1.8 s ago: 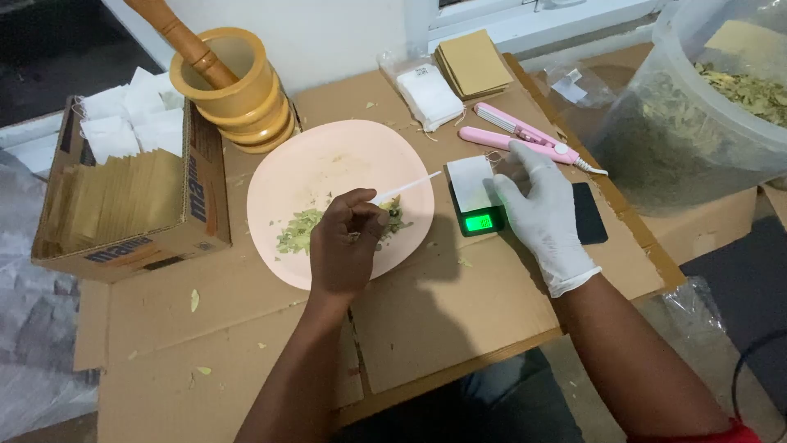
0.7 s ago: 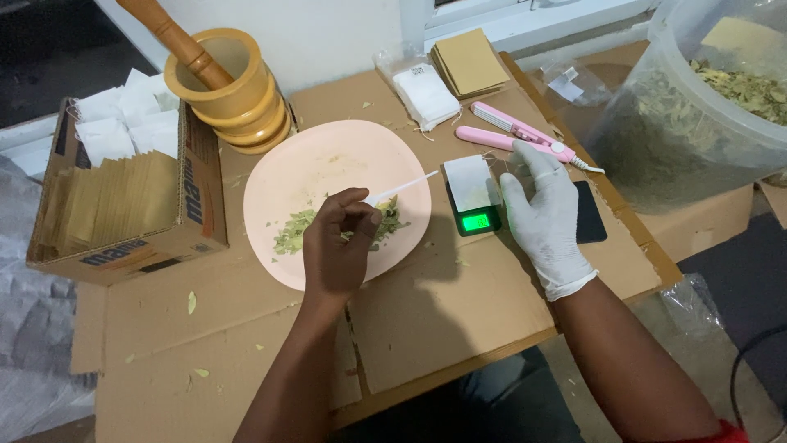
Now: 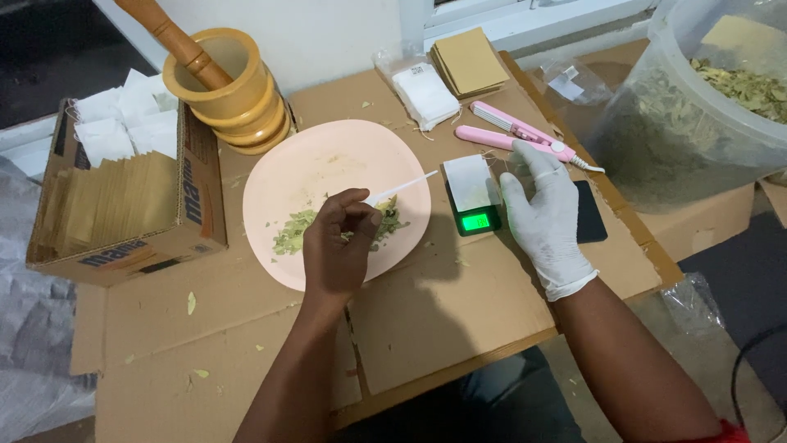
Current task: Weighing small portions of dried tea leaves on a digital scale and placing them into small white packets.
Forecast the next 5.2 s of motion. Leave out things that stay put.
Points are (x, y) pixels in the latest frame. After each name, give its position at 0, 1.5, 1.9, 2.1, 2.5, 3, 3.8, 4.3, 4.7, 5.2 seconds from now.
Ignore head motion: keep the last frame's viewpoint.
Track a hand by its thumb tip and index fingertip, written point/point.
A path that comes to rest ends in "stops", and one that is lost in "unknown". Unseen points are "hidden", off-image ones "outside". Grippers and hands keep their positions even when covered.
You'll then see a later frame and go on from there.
small white tea packet: (471, 182) (470, 187) (421, 181) (353, 199) (291, 200) (274, 193) (320, 208) (325, 203) (323, 190) (329, 192)
white plastic spoon: (392, 192) (392, 192) (392, 192) (392, 192) (392, 192) (368, 192) (364, 173) (362, 186) (367, 176) (365, 180)
left hand: (370, 215)/(365, 195) (301, 194)/(285, 176) (366, 213)/(346, 179) (360, 218)/(337, 180) (283, 198)/(279, 193) (263, 193)/(266, 188) (305, 206)/(309, 199) (305, 205)/(289, 177) (297, 204)/(278, 178) (312, 207)/(292, 179)
right hand: (507, 176)/(513, 141) (466, 163)/(465, 156) (431, 164)/(433, 166) (358, 178)/(358, 177) (357, 184)/(357, 170) (385, 193)/(391, 186) (371, 170)/(365, 168) (368, 187)/(370, 190) (372, 174)/(374, 176) (372, 180)/(368, 182)

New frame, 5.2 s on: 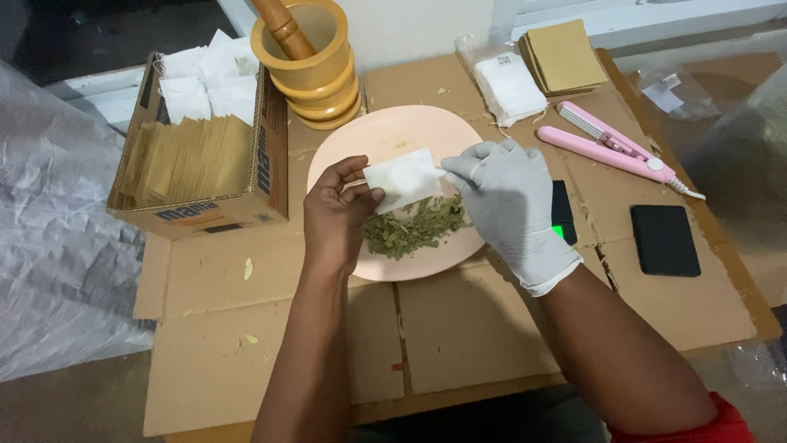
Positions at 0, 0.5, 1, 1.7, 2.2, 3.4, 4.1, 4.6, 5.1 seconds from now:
small white tea packet: (401, 180) (404, 181) (402, 184) (398, 185) (395, 186) (383, 178) (389, 196) stops
left hand: (381, 193)/(365, 161) (383, 192)/(374, 170) (378, 188)/(370, 168) (369, 179)/(364, 165) (371, 182)/(364, 166) (369, 178)/(351, 151) (391, 209)/(385, 163) (392, 215)/(389, 164) (394, 215)/(389, 168)
right hand: (450, 173)/(445, 176) (451, 179)/(439, 177) (442, 183)/(431, 179) (444, 182)/(434, 176) (447, 179)/(436, 173) (454, 175)/(446, 168) (451, 183)/(454, 190) (455, 181)/(457, 189) (455, 184)/(448, 190)

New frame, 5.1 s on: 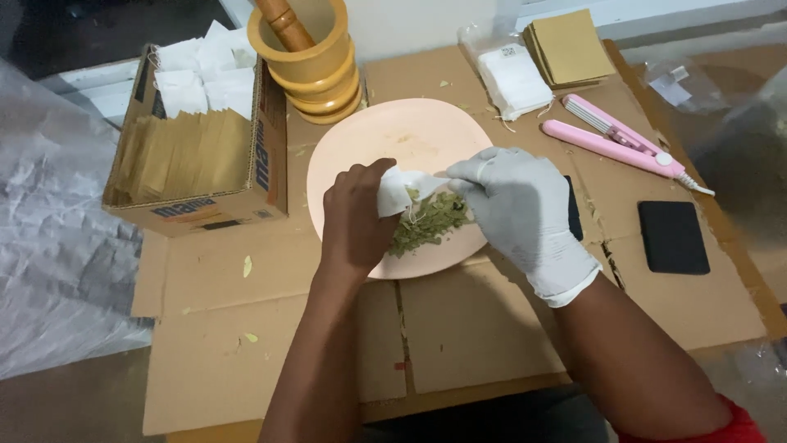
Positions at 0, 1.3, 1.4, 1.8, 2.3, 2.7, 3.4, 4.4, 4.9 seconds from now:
small white tea packet: (391, 193) (390, 192) (391, 192) (393, 194) (393, 195) (394, 195) (350, 175) (438, 185) (455, 192)
white plastic spoon: (440, 181) (442, 178) (444, 178) (446, 176) (450, 178) (453, 181) (427, 205) (448, 207) (459, 208)
left hand: (396, 211)/(390, 163) (398, 212)/(391, 159) (399, 213)/(396, 162) (400, 212)/(401, 163) (403, 211)/(403, 161) (403, 208)/(403, 159) (394, 177)/(342, 135) (424, 193)/(433, 181) (441, 203)/(443, 191)
right hand: (458, 179)/(451, 186) (464, 174)/(450, 175) (465, 177)/(453, 175) (472, 176)/(463, 180) (483, 181)/(479, 188) (471, 174)/(457, 177) (438, 198)/(444, 190) (467, 181)/(463, 132) (477, 190)/(469, 148)

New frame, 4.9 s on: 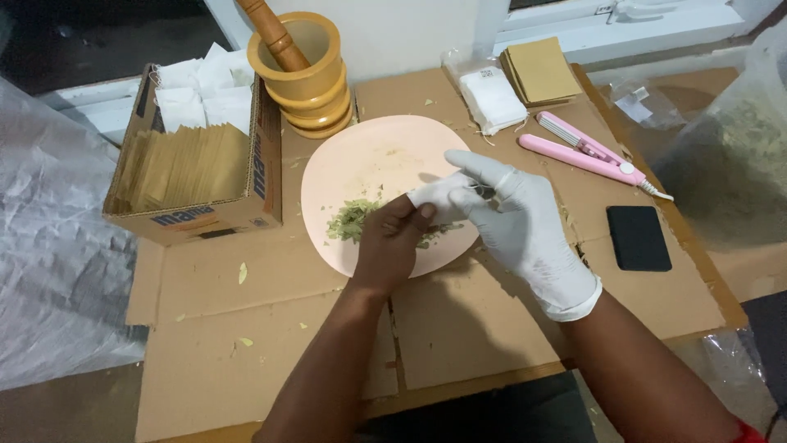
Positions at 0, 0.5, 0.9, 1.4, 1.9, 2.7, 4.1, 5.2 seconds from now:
small white tea packet: (439, 198) (543, 169) (539, 187) stops
left hand: (426, 208)/(428, 197) (408, 195)/(411, 179) (403, 197)/(406, 181) (404, 199)/(409, 184) (411, 200)/(415, 186) (410, 199)/(412, 183) (411, 200)/(415, 187) (414, 201)/(418, 188)
right hand: (458, 194)/(450, 156) (554, 159)/(563, 118) (549, 179)/(551, 143) (529, 184)/(537, 141) (536, 176)/(540, 139) (584, 160)/(593, 130) (580, 161)/(586, 132) (577, 161)/(583, 133)

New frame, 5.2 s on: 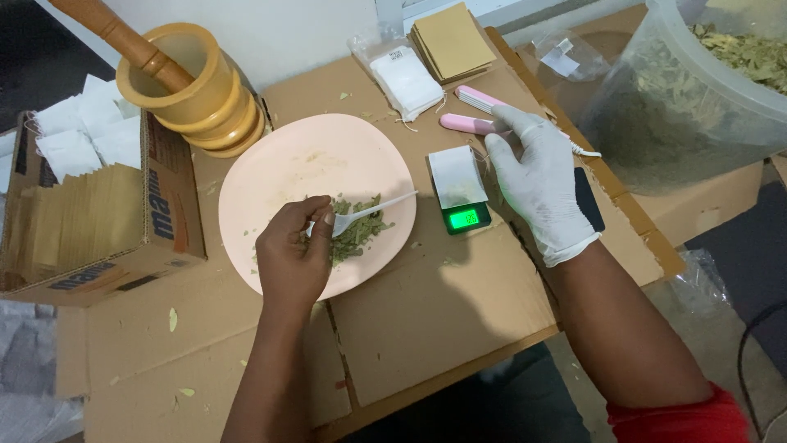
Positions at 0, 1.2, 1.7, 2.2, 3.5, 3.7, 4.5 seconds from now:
small white tea packet: (456, 176) (456, 178) (450, 170) (307, 182) (281, 210) (298, 216) (312, 216)
white plastic spoon: (364, 213) (364, 213) (364, 213) (364, 213) (358, 183) (357, 167) (334, 167)
left hand: (326, 214)/(328, 198) (302, 209)/(300, 195) (311, 211)/(313, 195) (302, 214)/(266, 171) (249, 210)/(265, 211) (276, 213)/(284, 211) (285, 211)/(301, 212)
right hand: (491, 138)/(491, 107) (459, 147)/(457, 122) (457, 132)/(454, 95) (321, 161)/(319, 109) (365, 180)/(368, 180) (364, 167)/(364, 167) (355, 162)/(348, 169)

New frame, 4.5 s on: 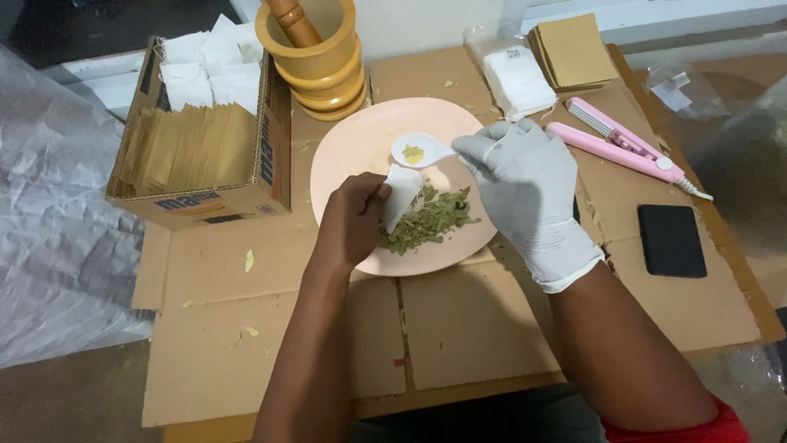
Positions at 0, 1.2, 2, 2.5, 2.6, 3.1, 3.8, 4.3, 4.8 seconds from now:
small white tea packet: (400, 196) (401, 196) (400, 194) (396, 192) (381, 177) (410, 169) (492, 165) (560, 190) (558, 190)
white plastic spoon: (444, 151) (444, 158) (445, 154) (454, 155) (462, 157) (439, 206) stops
left hand: (381, 184)/(393, 189) (383, 187)/(395, 190) (382, 186)/(396, 189) (379, 182)/(389, 189) (361, 171)/(372, 170) (390, 170)/(400, 159) (415, 182)/(418, 164) stops
right hand: (472, 151)/(461, 156) (465, 161)/(448, 160) (469, 159)/(450, 152) (475, 156)/(460, 151) (478, 160)/(471, 158) (424, 171)/(432, 143) (512, 143)/(511, 135) (580, 163)/(577, 160) (611, 152)/(617, 131)

